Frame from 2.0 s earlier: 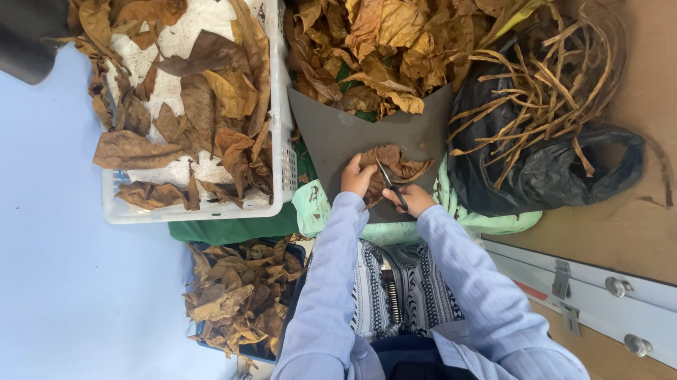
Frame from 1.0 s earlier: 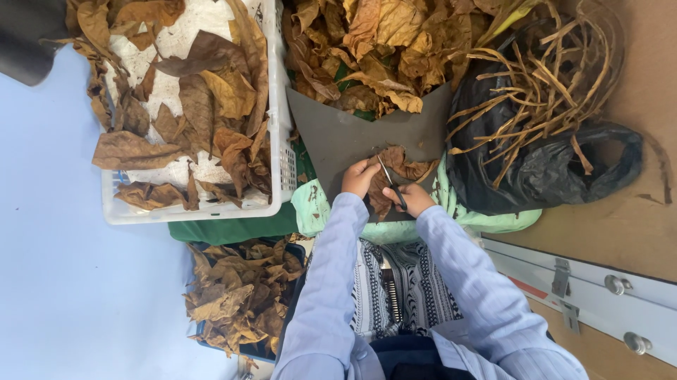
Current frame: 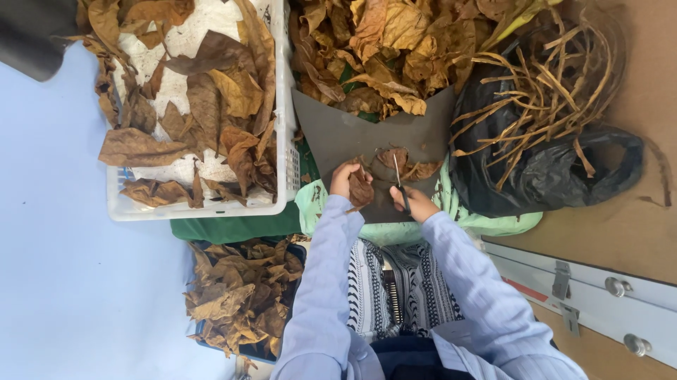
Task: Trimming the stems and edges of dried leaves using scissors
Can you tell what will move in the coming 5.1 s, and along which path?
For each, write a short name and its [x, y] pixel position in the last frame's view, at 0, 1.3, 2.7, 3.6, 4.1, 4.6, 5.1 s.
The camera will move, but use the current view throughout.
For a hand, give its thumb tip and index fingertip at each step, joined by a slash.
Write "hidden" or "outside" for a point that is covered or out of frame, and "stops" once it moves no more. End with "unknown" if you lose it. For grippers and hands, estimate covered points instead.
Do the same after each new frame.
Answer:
black-handled scissors: [400, 183] [378, 174] hidden [354, 194] stops
dark brown dried leaf: [361, 189] [352, 192] [373, 193] [315, 178] [224, 280] hidden hidden
curled brown leaf piece: [410, 166] [410, 166] [410, 166] [268, 180] hidden hidden hidden
left hand: [361, 166]/[363, 168] [349, 170]/[354, 181] [352, 173]/[358, 171] [290, 194]/[271, 186] [223, 287]/[218, 289] [151, 289]/[139, 293] [147, 146]/[100, 151]
right hand: [389, 187]/[396, 206] [369, 195]/[391, 188] [608, 62]/[671, 44] [405, 214]/[411, 204] [397, 230]/[398, 218] [398, 228]/[400, 215] [407, 234]/[409, 221]

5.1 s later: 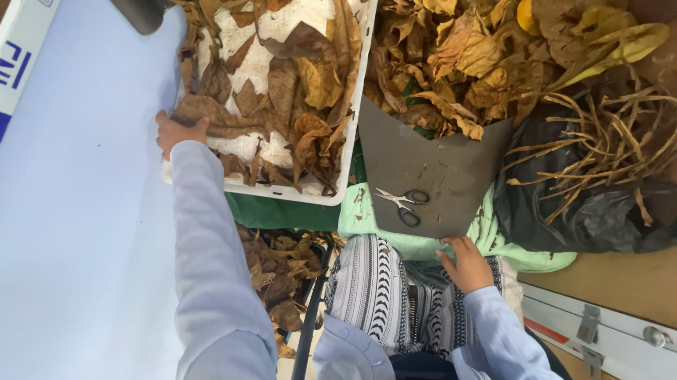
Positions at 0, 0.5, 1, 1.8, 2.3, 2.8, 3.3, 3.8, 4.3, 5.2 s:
black-handled scissors: [403, 203] [403, 203] [403, 203] [406, 203] [451, 216] [449, 207] [446, 212] [452, 209] [473, 167] [477, 169]
broad tan dried leaf: [212, 115] [247, 106] [416, 179] [381, 180] [393, 182] [399, 189] [397, 187] [390, 186] [389, 186] [395, 186]
left hand: [206, 119]/[161, 113] [270, 120]/[245, 118] [410, 185]/[397, 174] [390, 186]/[371, 177] [400, 187]/[386, 185] [407, 195]/[393, 193] [405, 192]/[390, 190] [398, 190]/[383, 187] [397, 191]/[382, 186] [399, 190]/[393, 189]
right hand: [442, 253]/[445, 241] [445, 244]/[452, 233] [447, 196]/[450, 190] [411, 221]/[421, 203] [437, 229]/[452, 226] [437, 217]/[445, 225] [435, 216]/[443, 232] [443, 212]/[446, 228] [461, 192]/[489, 172] [670, 132]/[675, 132]

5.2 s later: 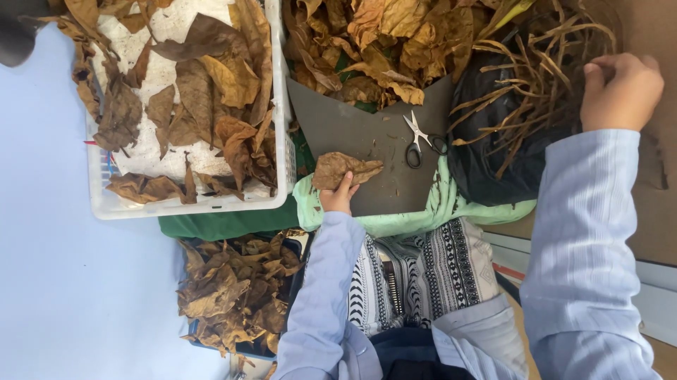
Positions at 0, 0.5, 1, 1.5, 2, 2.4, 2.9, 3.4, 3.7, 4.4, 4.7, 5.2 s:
black-handled scissors: [421, 138] [421, 138] [421, 138] [416, 135] [411, 198] [399, 197] [400, 200] [397, 197] [391, 190] stops
broad tan dried leaf: [345, 170] [370, 164] [381, 158] [353, 136] [351, 133] [364, 134] [370, 137] [373, 144] [371, 140] [369, 146] [369, 147] [375, 144]
left hand: [350, 173]/[346, 172] [379, 174]/[363, 165] [381, 178]/[374, 177] [360, 166]/[354, 163] [360, 163]/[354, 159] [367, 167]/[363, 162] [370, 168]/[366, 163] [375, 173]/[373, 170] [372, 165]/[370, 166] [364, 163]/[367, 168] [366, 165]/[369, 172] [369, 161]/[372, 166]
right hand: [595, 62]/[599, 61] [413, 176]/[420, 164] [395, 166]/[403, 169] [411, 160]/[435, 149] [401, 218]/[408, 211] [394, 216]/[404, 216] [397, 215]/[405, 218] [392, 213]/[406, 220] [385, 203]/[401, 213] [380, 201]/[394, 211] stops

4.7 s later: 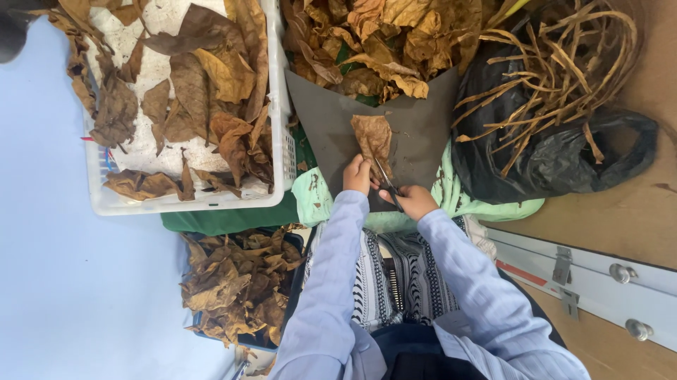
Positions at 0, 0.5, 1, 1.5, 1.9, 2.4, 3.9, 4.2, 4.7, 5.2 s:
left hand: [369, 160]/[373, 167] [372, 156]/[375, 161] [374, 156]/[377, 162] [371, 159]/[375, 164] [381, 149]/[364, 150] [374, 153]/[371, 158] stops
right hand: [383, 195]/[396, 204] [384, 197]/[395, 205] [383, 189]/[393, 200] [384, 186]/[391, 197] [382, 187]/[393, 196] [383, 186]/[392, 197] [381, 190]/[399, 204] [380, 179]/[387, 200] [379, 176]/[384, 199] [373, 182]/[385, 203]

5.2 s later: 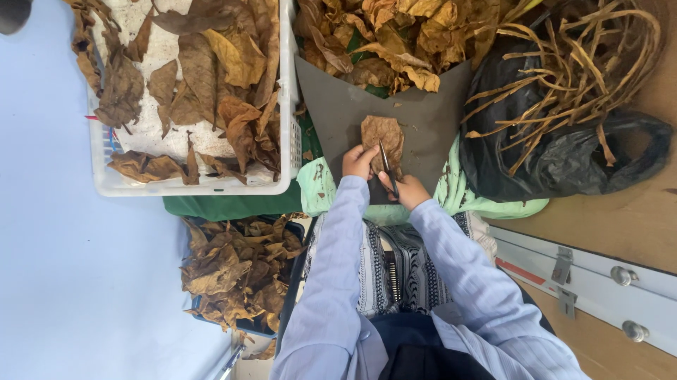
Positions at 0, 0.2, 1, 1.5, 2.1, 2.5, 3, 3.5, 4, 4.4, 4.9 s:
broad tan dried leaf: [383, 140] [381, 144] [384, 152] [383, 153] [390, 158] [387, 157] [390, 161] stops
left hand: [378, 149]/[374, 154] [372, 140]/[369, 150] [376, 148]/[373, 150] [376, 146]/[373, 148] [381, 148]/[379, 151] [378, 147]/[375, 149] [379, 149]/[375, 146] [379, 145]/[367, 141] [376, 146]/[366, 141] [381, 153]/[377, 149] [379, 149]/[375, 143]
right hand: [375, 174]/[386, 196] [377, 180]/[391, 201] [379, 173]/[391, 193] [387, 176]/[390, 176] [385, 171]/[396, 192] [384, 174]/[396, 193] [383, 173]/[392, 188] [381, 175]/[394, 180] stops

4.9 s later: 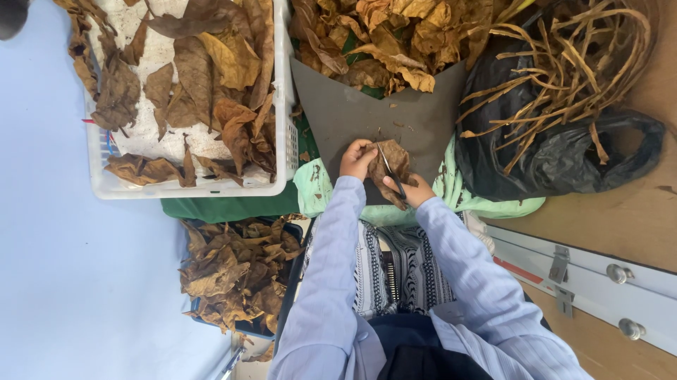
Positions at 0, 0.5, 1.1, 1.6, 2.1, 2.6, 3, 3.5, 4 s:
black-handled scissors: [391, 173] [391, 175] [392, 173] [414, 172] [401, 186] [410, 167] [403, 199] stops
broad tan dried leaf: [388, 166] [387, 166] [388, 169] [373, 177] [376, 176] [360, 147] [353, 137] [352, 138] [345, 139]
left hand: [378, 150]/[374, 143] [375, 146]/[373, 144] [378, 149]/[376, 147] [363, 142]/[363, 140] [371, 144]/[371, 142] [375, 159]/[373, 159] [370, 156]/[368, 157] [370, 156]/[368, 159] [362, 156]/[363, 160]
right hand: [380, 178]/[389, 181] [381, 180]/[389, 179] [379, 175]/[387, 181] [412, 168]/[397, 179] [381, 198]/[389, 199] [396, 174]/[397, 177] [397, 216]/[401, 215] [393, 212]/[402, 218] [397, 213]/[403, 224]

